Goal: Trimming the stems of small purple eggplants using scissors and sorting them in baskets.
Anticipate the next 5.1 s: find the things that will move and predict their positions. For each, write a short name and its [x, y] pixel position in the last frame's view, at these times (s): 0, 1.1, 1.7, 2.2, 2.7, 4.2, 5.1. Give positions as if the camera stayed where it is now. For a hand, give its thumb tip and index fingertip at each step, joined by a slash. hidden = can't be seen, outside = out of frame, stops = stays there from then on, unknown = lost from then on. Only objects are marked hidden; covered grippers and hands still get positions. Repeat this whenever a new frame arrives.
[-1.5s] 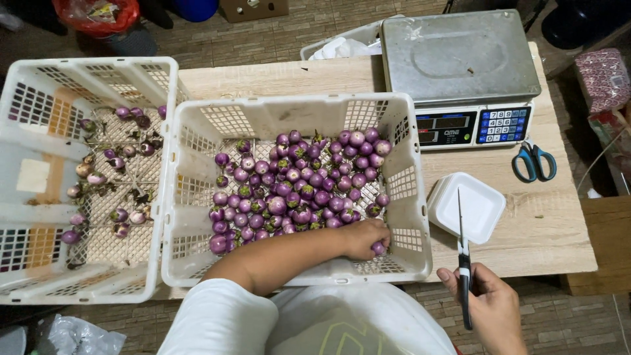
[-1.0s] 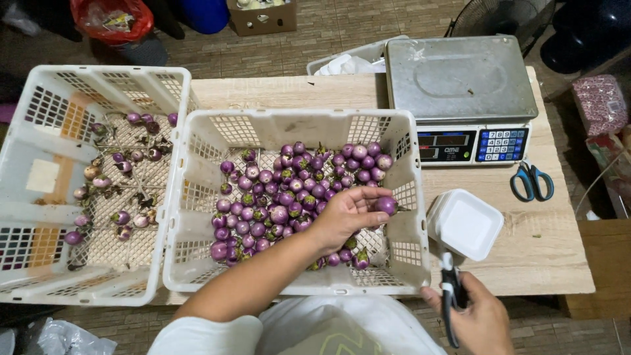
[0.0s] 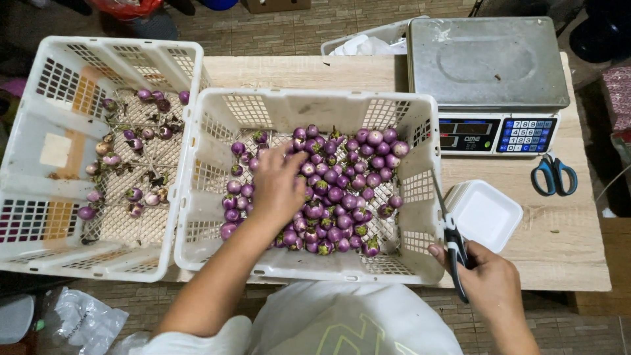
black and white scissors: [451, 231] [422, 250] [409, 247] [455, 238] [445, 256] [436, 249] [403, 247]
small purple eggplant: hidden [381, 198] [375, 220] hidden hidden hidden hidden
left hand: [299, 183]/[306, 153] [374, 206]/[378, 188] [370, 223]/[375, 211] [376, 223]/[383, 210] [400, 213]/[398, 195] [356, 137]/[339, 129] [371, 237]/[376, 210]
right hand: [434, 252]/[443, 254] [401, 276]/[430, 270] [405, 267]/[425, 280] [437, 258]/[444, 259] [423, 277]/[463, 282] [422, 270]/[443, 284] [385, 276]/[420, 263]

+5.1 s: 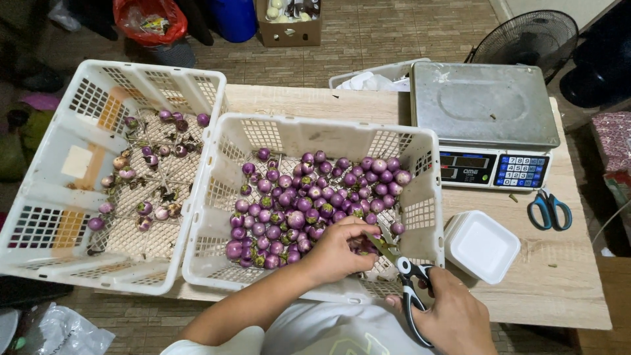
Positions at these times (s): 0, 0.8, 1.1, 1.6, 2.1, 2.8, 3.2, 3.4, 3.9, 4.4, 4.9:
black and white scissors: [405, 269] [426, 267] [438, 270] [435, 272] [410, 268] [436, 276] [453, 285] [453, 281] [441, 280] [448, 281] [421, 281]
small purple eggplant: hidden hidden hidden [362, 188] [383, 233] hidden hidden hidden hidden hidden hidden
small purple eggplant: hidden hidden hidden hidden hidden hidden hidden hidden hidden [371, 214] [373, 233]
left hand: [375, 258]/[380, 232] [343, 190]/[352, 178] [357, 186]/[373, 181] [365, 199]/[368, 184] [386, 252]/[382, 231] [350, 236]/[372, 212] [329, 188]/[328, 183] [317, 171]/[328, 166] [344, 217]/[352, 209] [364, 209]/[372, 213] [379, 250]/[382, 225]
right hand: [388, 297]/[422, 286] [419, 286]/[436, 300] [428, 290]/[440, 295] [424, 293]/[438, 298] [390, 295]/[423, 291] [423, 296]/[435, 304] [440, 305]/[453, 323] [439, 302]/[449, 312] [428, 300]/[441, 309] [434, 299]/[448, 322] [405, 307]/[432, 299]

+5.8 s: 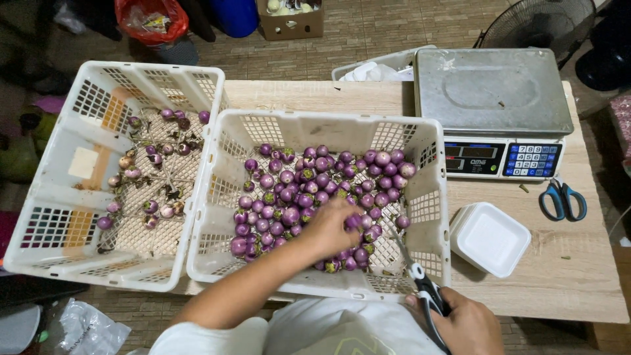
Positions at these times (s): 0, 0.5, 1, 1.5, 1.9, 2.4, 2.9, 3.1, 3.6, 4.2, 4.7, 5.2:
black and white scissors: [419, 275] [441, 273] [433, 269] [454, 268] [446, 267] [449, 274] [417, 261] [414, 270] [439, 280] [447, 281] [416, 278] [429, 279]
pinkish purple eggplant: hidden hidden [375, 214] [153, 139] [15, 184] [148, 185] stops
small purple eggplant: hidden hidden hidden hidden hidden hidden [385, 218] [386, 246] hidden hidden hidden hidden
small purple eggplant: hidden hidden hidden hidden hidden hidden hidden hidden hidden [384, 212] [384, 254] hidden
left hand: [354, 239]/[363, 217] [367, 206]/[392, 186] [379, 225]/[380, 196] [169, 135]/[149, 129] [340, 178]/[347, 176] [374, 179]/[380, 172] [381, 223]/[387, 208] [387, 250]/[389, 241] [349, 226]/[360, 199] [389, 224]/[387, 208] [385, 265]/[396, 255] [362, 236]/[373, 219]
right hand: [411, 297]/[429, 306] [428, 295]/[446, 312] [410, 295]/[435, 298] [431, 290]/[459, 307] [425, 289]/[450, 303] [431, 296]/[449, 305] [397, 287]/[425, 286] [392, 296]/[422, 286] [426, 299]/[445, 313] [429, 300]/[453, 318] [402, 303]/[434, 309] [421, 303]/[432, 307]

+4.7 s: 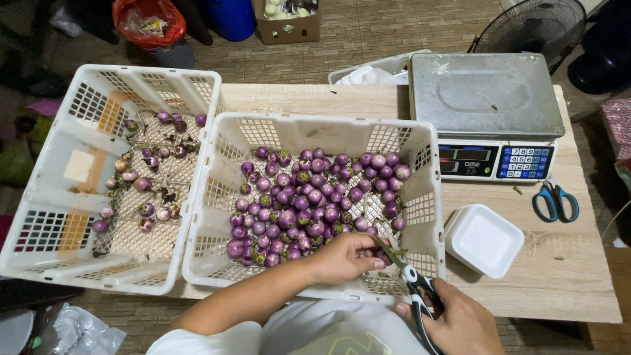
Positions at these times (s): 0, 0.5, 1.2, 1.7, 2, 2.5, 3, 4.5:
black and white scissors: [411, 278] [424, 279] [469, 281] [434, 276] [421, 278] [407, 283] [447, 271] [411, 276]
small purple eggplant: hidden hidden hidden [390, 229] [388, 248] [374, 261] hidden hidden
left hand: [381, 265]/[391, 255] [357, 237]/[368, 219] [401, 205]/[389, 212] [384, 235]/[385, 220] [389, 262]/[395, 234] [376, 274]/[379, 248] [360, 266]/[371, 248] [381, 261]/[385, 238]
right hand: [397, 303]/[429, 309] [417, 303]/[428, 307] [449, 300]/[470, 331] [414, 303]/[434, 301] [401, 304]/[428, 286] [400, 305]/[423, 322] [433, 293]/[445, 302] [393, 306]/[424, 295]

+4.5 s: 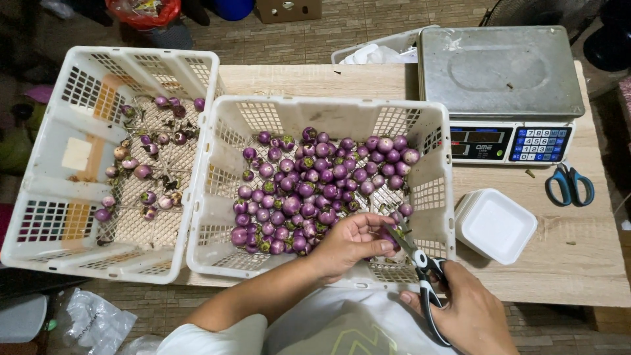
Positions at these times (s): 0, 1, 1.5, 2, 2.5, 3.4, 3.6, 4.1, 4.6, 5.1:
black and white scissors: [420, 263] [452, 259] [453, 263] [454, 264] [458, 266] [449, 265] [450, 266] [450, 271] [467, 265] [456, 269]
small purple eggplant: hidden [377, 241] [395, 220] hidden hidden hidden hidden hidden hidden hidden
small purple eggplant: hidden hidden hidden hidden [399, 224] [395, 234] [395, 234] [364, 204] [239, 216] [100, 230]
left hand: [389, 249]/[393, 225] [373, 248]/[385, 240] [392, 226]/[398, 216] [365, 261]/[377, 260] [391, 237]/[409, 209] [393, 246]/[405, 222] [396, 247]/[400, 223] [368, 217]/[372, 196] [285, 163]/[280, 142] [359, 227]/[371, 225]
right hand: [401, 294]/[433, 282] [439, 282]/[454, 300] [440, 286]/[452, 299] [442, 288]/[451, 292] [443, 290]/[456, 299] [433, 289]/[451, 296] [430, 290]/[449, 295] [426, 295]/[454, 289] [443, 290]/[465, 290] [435, 295]/[454, 288]

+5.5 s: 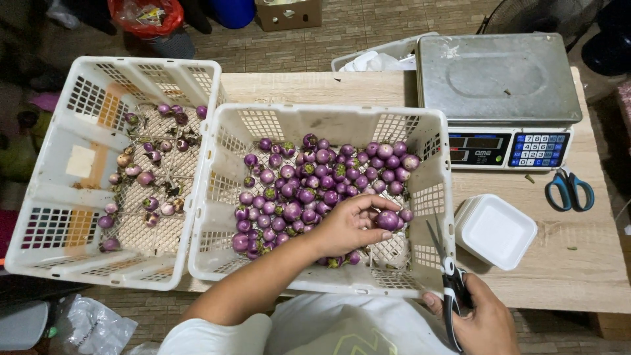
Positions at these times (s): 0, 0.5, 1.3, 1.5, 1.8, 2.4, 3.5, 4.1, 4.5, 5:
black and white scissors: [449, 271] [423, 267] [427, 262] [429, 266] [444, 268] [423, 264] [440, 259] [433, 270] [446, 264] [451, 266]
small purple eggplant: [388, 220] [393, 241] hidden hidden hidden hidden hidden hidden hidden hidden
small purple eggplant: hidden hidden hidden hidden hidden hidden hidden [392, 234] [382, 233] [356, 223]
left hand: [388, 238]/[395, 210] [402, 252]/[395, 233] [357, 213]/[359, 205] [355, 225]/[362, 213] [378, 222]/[374, 219] [387, 232]/[394, 222] [356, 247]/[368, 247] [390, 248]/[397, 223] [384, 246]/[390, 222] [352, 232]/[342, 179]
right hand: [426, 298]/[448, 290] [400, 292]/[433, 287] [417, 287]/[439, 303] [420, 290]/[439, 303] [432, 291]/[441, 298] [401, 291]/[446, 282] [428, 281]/[449, 291] [412, 298]/[455, 299] [425, 291]/[442, 277] [431, 289]/[449, 287]

